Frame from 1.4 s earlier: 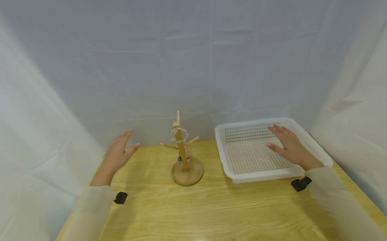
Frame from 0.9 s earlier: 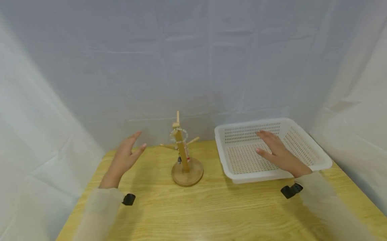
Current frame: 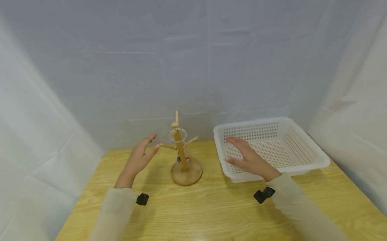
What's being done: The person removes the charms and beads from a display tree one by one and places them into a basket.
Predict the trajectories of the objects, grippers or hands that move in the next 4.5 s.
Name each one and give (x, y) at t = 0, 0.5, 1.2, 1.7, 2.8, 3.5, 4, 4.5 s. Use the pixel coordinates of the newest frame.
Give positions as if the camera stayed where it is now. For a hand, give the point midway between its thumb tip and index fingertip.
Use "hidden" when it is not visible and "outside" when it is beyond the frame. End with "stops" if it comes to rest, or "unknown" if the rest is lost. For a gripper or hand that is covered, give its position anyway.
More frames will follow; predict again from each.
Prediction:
left hand: (154, 139) (162, 138) (167, 141) (165, 141) stops
right hand: (220, 148) (206, 151) (192, 161) (186, 163) (181, 154) (184, 153) (185, 150) (187, 144)

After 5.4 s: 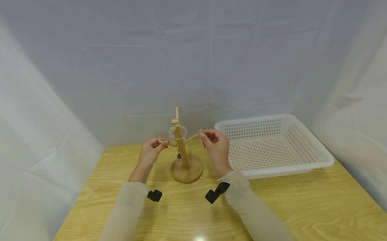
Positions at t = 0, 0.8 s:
thin pink bead bracelet: (202, 140) (211, 140)
right hand: (196, 133) (206, 134)

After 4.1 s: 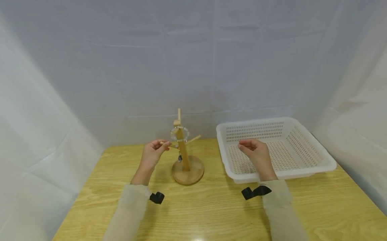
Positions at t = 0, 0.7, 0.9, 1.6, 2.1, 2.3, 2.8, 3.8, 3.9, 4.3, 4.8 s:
right hand: (232, 143) (205, 146) (202, 145) (190, 137) (184, 132) (183, 132) (182, 132) (180, 133) stops

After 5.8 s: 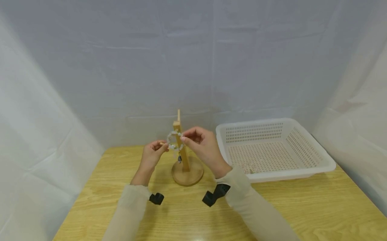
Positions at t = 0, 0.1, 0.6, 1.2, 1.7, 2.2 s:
pale chunky bead bracelet: (175, 141) (174, 141) (183, 143) (194, 143) (207, 143) (219, 144)
right hand: (177, 137) (177, 137) (185, 138) (195, 139) (207, 138) (218, 139)

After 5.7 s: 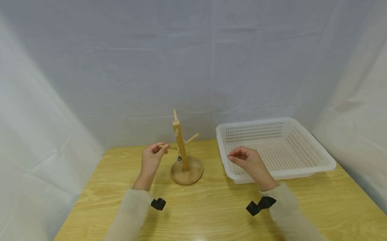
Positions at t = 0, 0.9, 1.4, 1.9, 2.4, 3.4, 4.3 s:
wooden display tree: (183, 153) (186, 152) (188, 153) stops
blue charm keychain: (180, 158) (180, 158) (180, 158) (180, 158) (180, 158) (185, 160) (188, 160)
left hand: (165, 144) (169, 147) (173, 149) (175, 150) (164, 138) (170, 115) (172, 119)
right hand: (222, 156) (195, 171) (190, 169) (186, 168) (186, 166) (187, 164) (188, 163)

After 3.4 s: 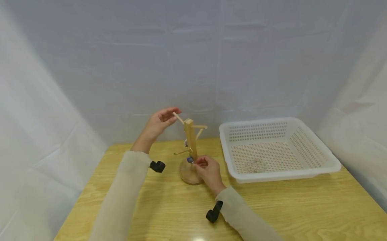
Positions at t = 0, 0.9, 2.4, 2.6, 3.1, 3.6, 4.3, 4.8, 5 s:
blue charm keychain: (190, 159) (193, 159) (197, 158) stops
left hand: (174, 113) (176, 117) (176, 121) stops

